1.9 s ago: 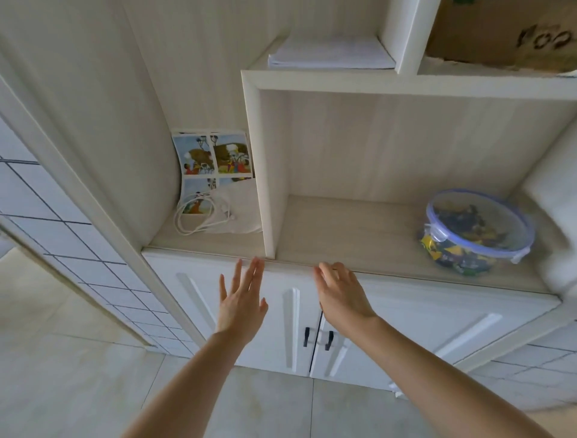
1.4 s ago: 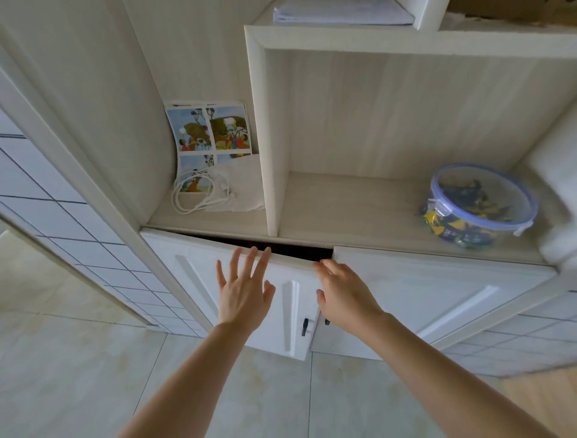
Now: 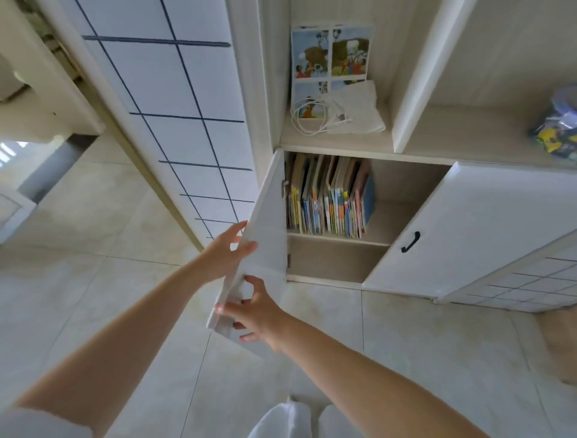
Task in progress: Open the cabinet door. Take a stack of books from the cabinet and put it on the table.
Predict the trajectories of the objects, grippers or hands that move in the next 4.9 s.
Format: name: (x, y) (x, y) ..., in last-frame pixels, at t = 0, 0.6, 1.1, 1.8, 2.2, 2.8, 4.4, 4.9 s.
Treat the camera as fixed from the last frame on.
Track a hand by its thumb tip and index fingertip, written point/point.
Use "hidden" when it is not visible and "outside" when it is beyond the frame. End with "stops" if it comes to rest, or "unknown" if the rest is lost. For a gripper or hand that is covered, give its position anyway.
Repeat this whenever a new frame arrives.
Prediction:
white cabinet door with black handle: (258, 253) (247, 266) (238, 252) stops
book stack with blue and red covers: (361, 202) (361, 202) (361, 202) (361, 194) (358, 199) (360, 196) (358, 213) (354, 228)
left hand: (257, 241)/(252, 223) (238, 221)/(239, 196) (321, 212)/(323, 200) (355, 218)/(343, 206) (355, 218)/(346, 206) (364, 220)/(354, 205) (365, 237)/(349, 226) unknown
right hand: (213, 306)/(241, 276) (255, 286)/(267, 273) (370, 228)/(370, 224) (353, 184)/(361, 186) (348, 195)/(350, 200) (354, 198)/(360, 198) (347, 220)/(359, 216) (369, 229)/(367, 206)

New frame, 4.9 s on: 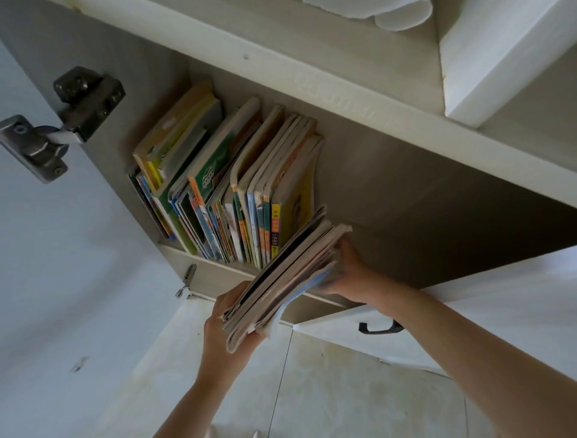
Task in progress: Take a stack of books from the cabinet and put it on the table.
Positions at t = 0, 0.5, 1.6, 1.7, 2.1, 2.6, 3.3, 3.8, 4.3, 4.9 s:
book stack with blue and red covers: (284, 278) (252, 288) hidden hidden hidden hidden hidden hidden hidden hidden
right hand: (314, 289)/(324, 236) (297, 288)/(301, 246) unknown

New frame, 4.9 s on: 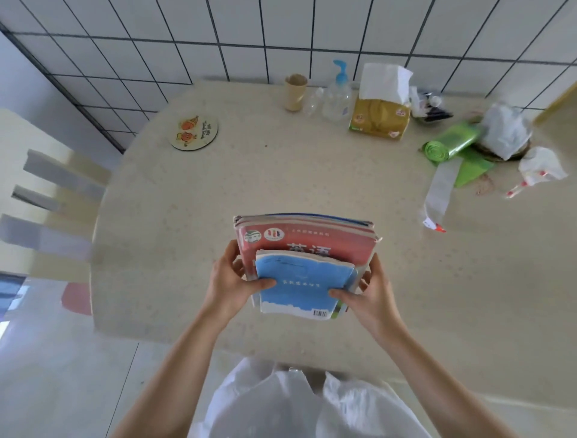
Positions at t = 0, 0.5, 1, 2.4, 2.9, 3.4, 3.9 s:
book stack with blue and red covers: (305, 267) (297, 280) (297, 299) (289, 228) stops
left hand: (271, 286)/(258, 254) (270, 299)/(257, 267) (255, 311)/(253, 272) (268, 223)/(259, 221) (270, 223)/(263, 222) (263, 230)/(245, 212) (282, 251)/(276, 229)
right hand: (331, 294)/(347, 258) (326, 304)/(347, 279) (330, 321)/(345, 281) (317, 232)/(319, 231) (317, 236)/(317, 225) (320, 239)/(329, 225) (342, 261)/(345, 251)

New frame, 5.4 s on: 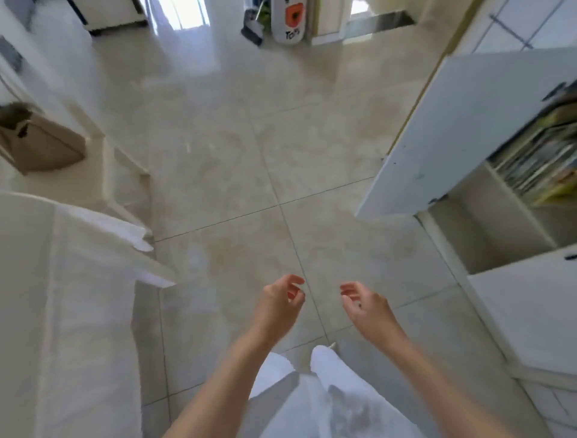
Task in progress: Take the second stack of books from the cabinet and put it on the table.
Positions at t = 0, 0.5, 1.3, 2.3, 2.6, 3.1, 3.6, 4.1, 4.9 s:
book stack with yellow cartoon cover: (552, 176) (552, 176) (552, 176) outside outside outside outside outside (570, 201)
left hand: (299, 292)/(305, 284) (466, 239)/(475, 237) (571, 171)/(572, 171) outside outside outside outside outside (564, 194)/(561, 181)
right hand: (344, 298)/(340, 289) (550, 228)/(541, 226) outside outside outside outside outside outside outside

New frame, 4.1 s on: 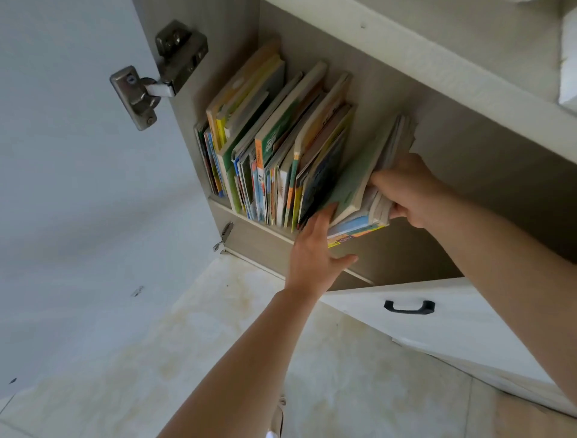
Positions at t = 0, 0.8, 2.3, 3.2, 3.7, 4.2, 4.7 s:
book stack with yellow cartoon cover: (371, 185) (324, 202) (254, 340) hidden hidden hidden hidden
left hand: (359, 255)/(335, 205) (306, 255)/(288, 230) (174, 436)/(127, 352) unknown
right hand: (363, 178)/(379, 171) (364, 214)/(363, 198) (334, 408)/(348, 344) unknown

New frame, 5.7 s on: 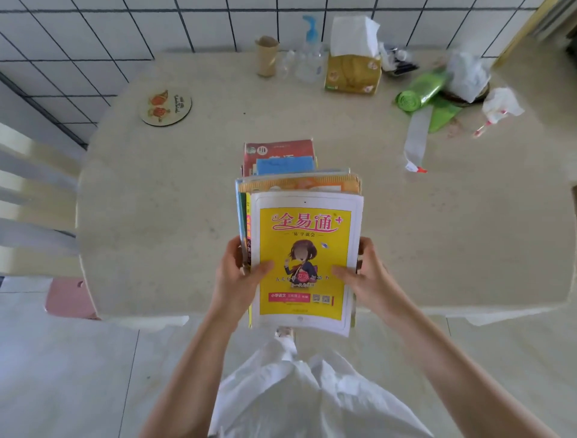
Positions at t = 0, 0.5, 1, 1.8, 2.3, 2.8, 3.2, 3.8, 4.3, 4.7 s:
book stack with yellow cartoon cover: (300, 255) (293, 236) (307, 255) (302, 223) (291, 182) (283, 177) stops
left hand: (275, 263)/(258, 240) (267, 259)/(260, 236) (270, 275)/(260, 245) (277, 255)/(261, 237) (267, 184)/(250, 179) (260, 187)/(245, 179) (258, 185)/(248, 177) (249, 189)/(232, 176) (309, 192)/(312, 184) (363, 269)/(372, 267)
right hand: (332, 266)/(345, 244) (329, 266)/(335, 240) (335, 259)/(331, 219) (335, 248)/(332, 226) (320, 180)/(319, 180) (313, 175)/(316, 174) (311, 183)/(317, 171) (318, 176)/(325, 166) (359, 204)/(356, 189) (401, 313)/(406, 296)

